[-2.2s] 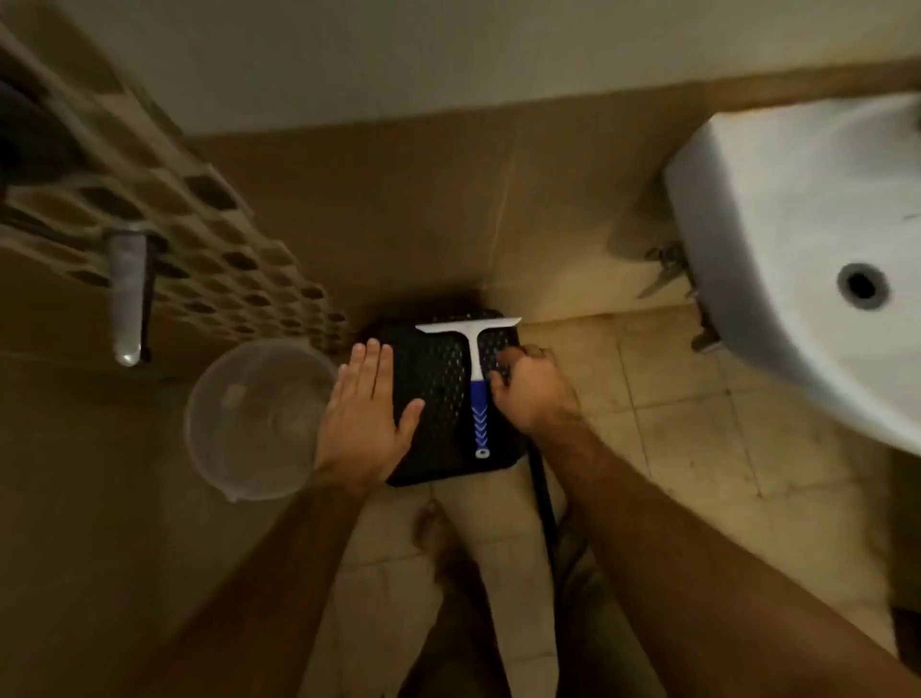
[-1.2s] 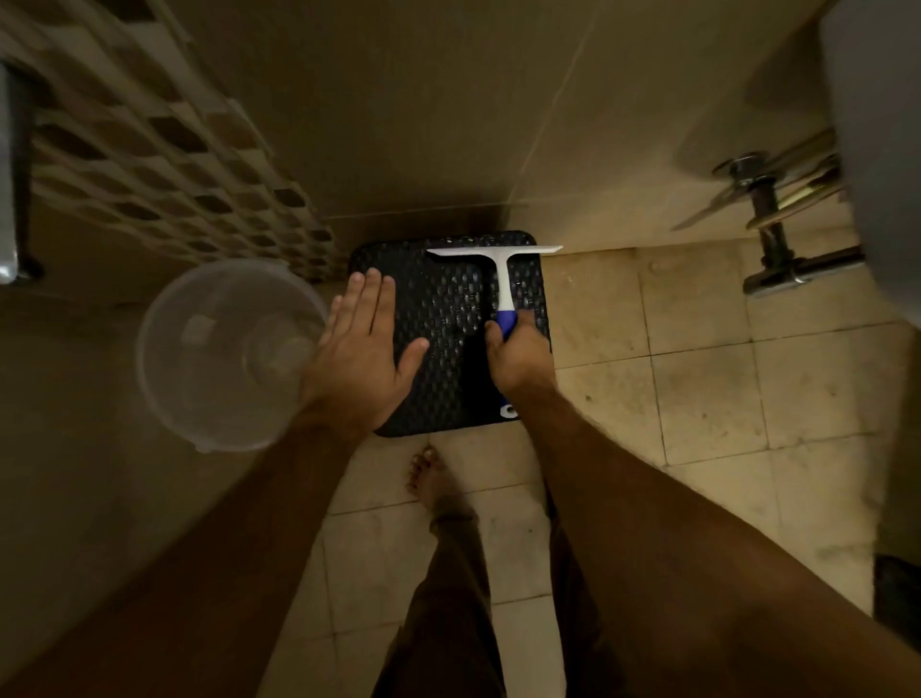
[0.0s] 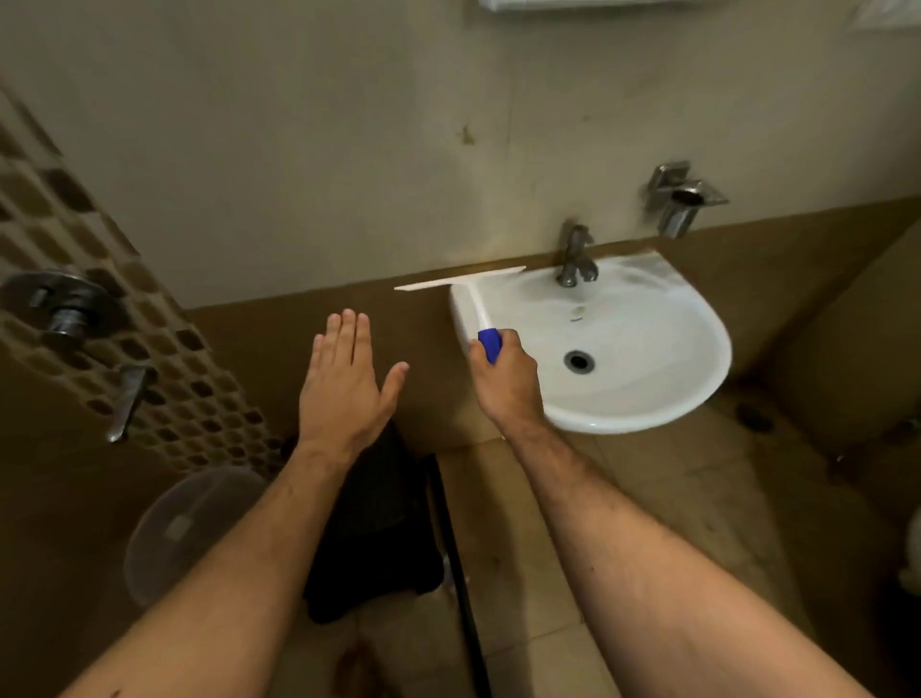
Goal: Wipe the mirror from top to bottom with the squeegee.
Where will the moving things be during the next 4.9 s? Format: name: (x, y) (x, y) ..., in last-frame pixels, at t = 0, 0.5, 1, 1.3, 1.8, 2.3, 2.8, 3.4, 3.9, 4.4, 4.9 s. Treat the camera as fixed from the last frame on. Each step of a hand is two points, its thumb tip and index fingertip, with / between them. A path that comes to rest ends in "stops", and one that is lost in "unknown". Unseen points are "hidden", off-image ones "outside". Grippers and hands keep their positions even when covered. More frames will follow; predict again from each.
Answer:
white squeegee with blue handle: (484, 314) (654, 129) outside outside outside outside outside outside outside outside outside
left hand: (398, 359)/(354, 314) (514, 203)/(447, 134) outside outside outside outside outside outside outside outside outside
right hand: (474, 340)/(487, 344) (635, 170)/(636, 180) outside outside outside outside outside outside outside outside outside

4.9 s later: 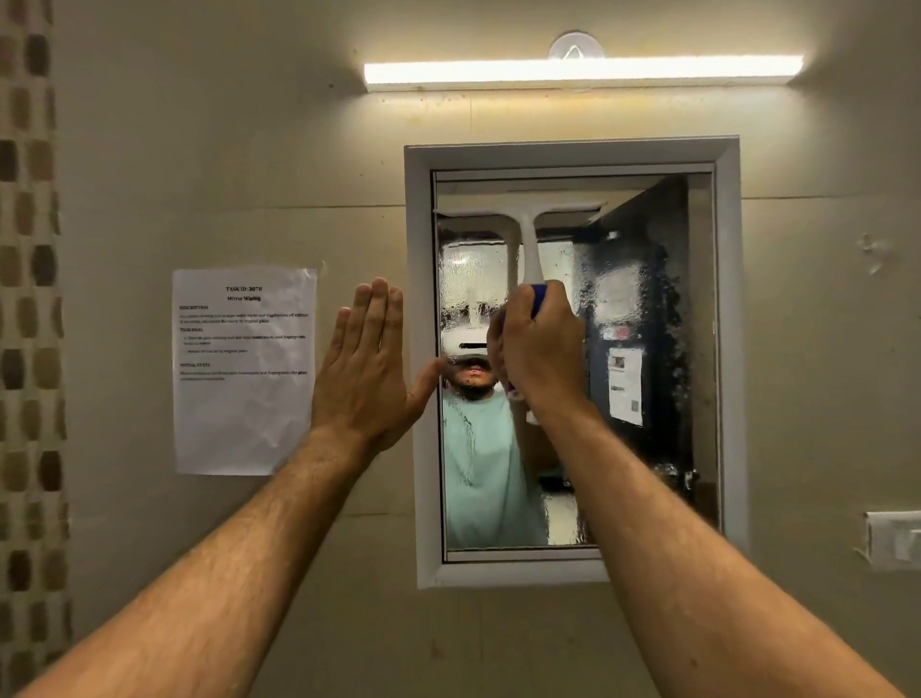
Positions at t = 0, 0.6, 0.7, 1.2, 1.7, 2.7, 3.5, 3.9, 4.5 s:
white squeegee with blue handle: (532, 262) (532, 284) (531, 310) (534, 296) (534, 311) (538, 387) (534, 398) (539, 396) (534, 416)
left hand: (441, 357)/(388, 286) (445, 350)/(394, 277) (444, 353)/(392, 280) (437, 369)/(391, 299) (433, 389)/(386, 322) (428, 413)/(380, 345) (442, 436)/(392, 367) (434, 456)/(386, 384) (456, 475)/(410, 401)
right hand: (524, 282)/(519, 295) (523, 306)/(522, 317) (522, 331)/(521, 339) (526, 318)/(521, 328) (522, 331)/(522, 338) (530, 412)/(530, 413) (523, 425)/(519, 426) (538, 419)/(523, 435) (539, 438)/(523, 449)

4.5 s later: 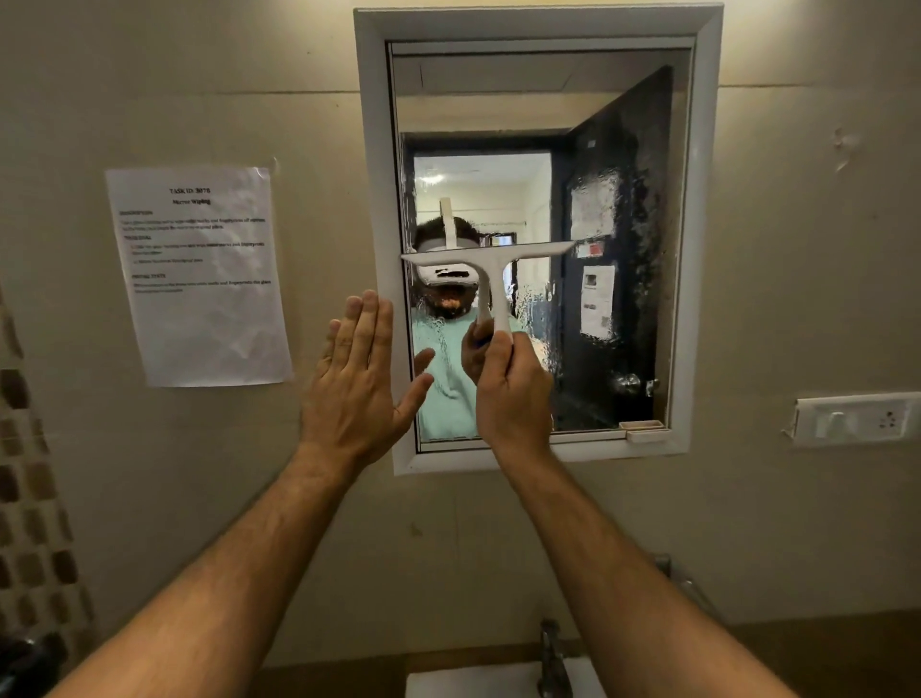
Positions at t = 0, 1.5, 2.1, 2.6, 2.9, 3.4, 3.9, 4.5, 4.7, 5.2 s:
white squeegee with blue handle: (499, 311) (512, 399) (507, 403) (506, 420) (503, 408) (503, 404) (510, 408) (505, 419) (505, 475) (504, 468)
left hand: (425, 370)/(377, 301) (426, 412)/(372, 342) (424, 403)/(367, 333) (425, 399)/(368, 327) (421, 401)/(367, 329) (416, 413)/(362, 343) (414, 413)/(358, 346) (422, 427)/(369, 360) (419, 435)/(366, 367) (407, 464)/(353, 391)
right hand: (503, 330)/(488, 344) (514, 428)/(501, 438) (506, 434)/(492, 446) (503, 450)/(492, 464) (501, 436)/(491, 451) (503, 433)/(493, 439) (508, 438)/(500, 449) (503, 450)/(495, 454) (503, 504)/(496, 522) (502, 497)/(491, 514)

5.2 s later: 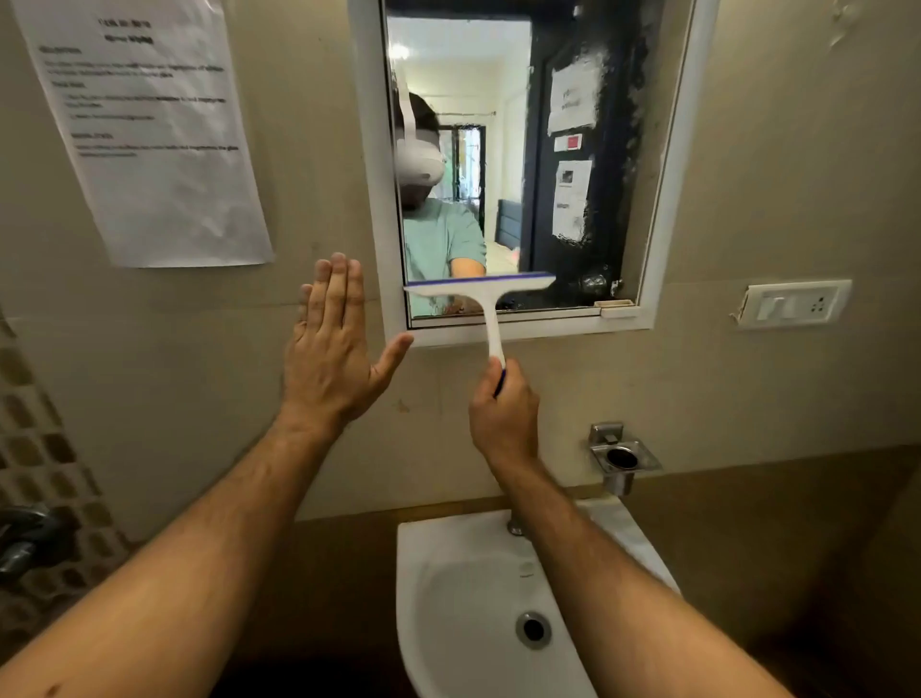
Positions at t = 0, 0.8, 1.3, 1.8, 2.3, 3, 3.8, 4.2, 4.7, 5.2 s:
white squeegee with blue handle: (494, 337) (508, 312) (502, 272) (503, 235) (501, 57) outside (498, 69) (505, 34) (505, 65) (497, 118)
left hand: (406, 330)/(347, 262) (422, 291)/(361, 216) (413, 235)/(345, 147) (404, 188)/(330, 98) (406, 135)/(335, 40) (415, 105)/(343, 2) (416, 149)/(348, 56) (421, 149)/(352, 59) (434, 145)/(360, 44) (439, 163)/(351, 63)
right hand: (492, 361)/(481, 377) (510, 339)/(499, 356) (504, 296)/(490, 304) (502, 258)/(492, 260) (506, 79)/(478, 108) outside (499, 97)/(480, 111) (507, 60)/(486, 80) (506, 93)/(486, 115) (496, 141)/(480, 156)

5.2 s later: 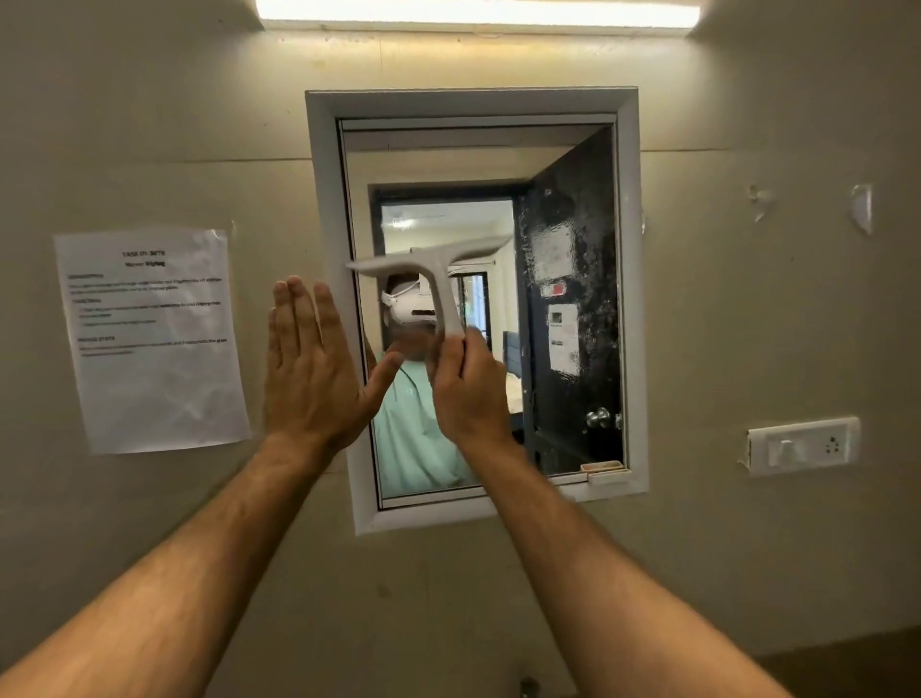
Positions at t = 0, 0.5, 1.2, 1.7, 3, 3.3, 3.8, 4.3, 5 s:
white squeegee with blue handle: (450, 312) (455, 352) (458, 359) (466, 408) (460, 424) (463, 437) (465, 442) (482, 435) (485, 486)
left hand: (397, 355)/(315, 281) (395, 361)/(310, 288) (395, 377)/(320, 305) (392, 382)/(316, 310) (371, 439)/(302, 374) (379, 442)/(310, 378) (399, 450)/(330, 384) (426, 480)/(350, 417) (406, 492)/(332, 419)
right hand: (450, 332)/(439, 343) (457, 377)/(448, 380) (462, 382)/(450, 386) (470, 432)/(465, 413) (461, 452)/(447, 460) (466, 466)/(451, 482) (472, 469)/(454, 492) (483, 465)/(460, 466) (491, 519)/(475, 545)

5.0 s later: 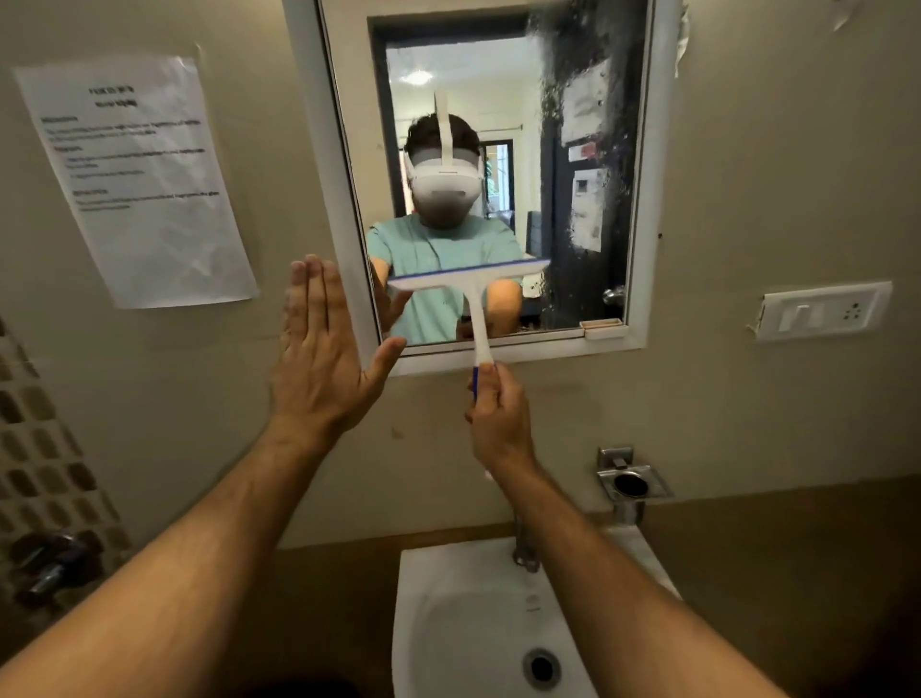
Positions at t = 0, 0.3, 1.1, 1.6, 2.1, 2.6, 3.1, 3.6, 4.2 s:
white squeegee with blue handle: (479, 334) (490, 341) (533, 333) (526, 308) (528, 275) (516, 264) (527, 263) (522, 225) (521, 168)
left hand: (399, 332)/(324, 264) (411, 349)/(345, 276) (462, 308)/(382, 234) (460, 312)/(383, 238) (461, 290)/(379, 212) (467, 267)/(387, 186) (460, 271)/(384, 191) (454, 257)/(387, 170) (447, 234)/(372, 135)
right hand: (484, 363)/(468, 385) (495, 368)/(479, 396) (538, 360)/(520, 382) (529, 334)/(509, 350) (539, 300)/(511, 311) (527, 291)/(508, 300) (535, 288)/(514, 299) (531, 247)/(513, 261) (536, 185)/(513, 208)

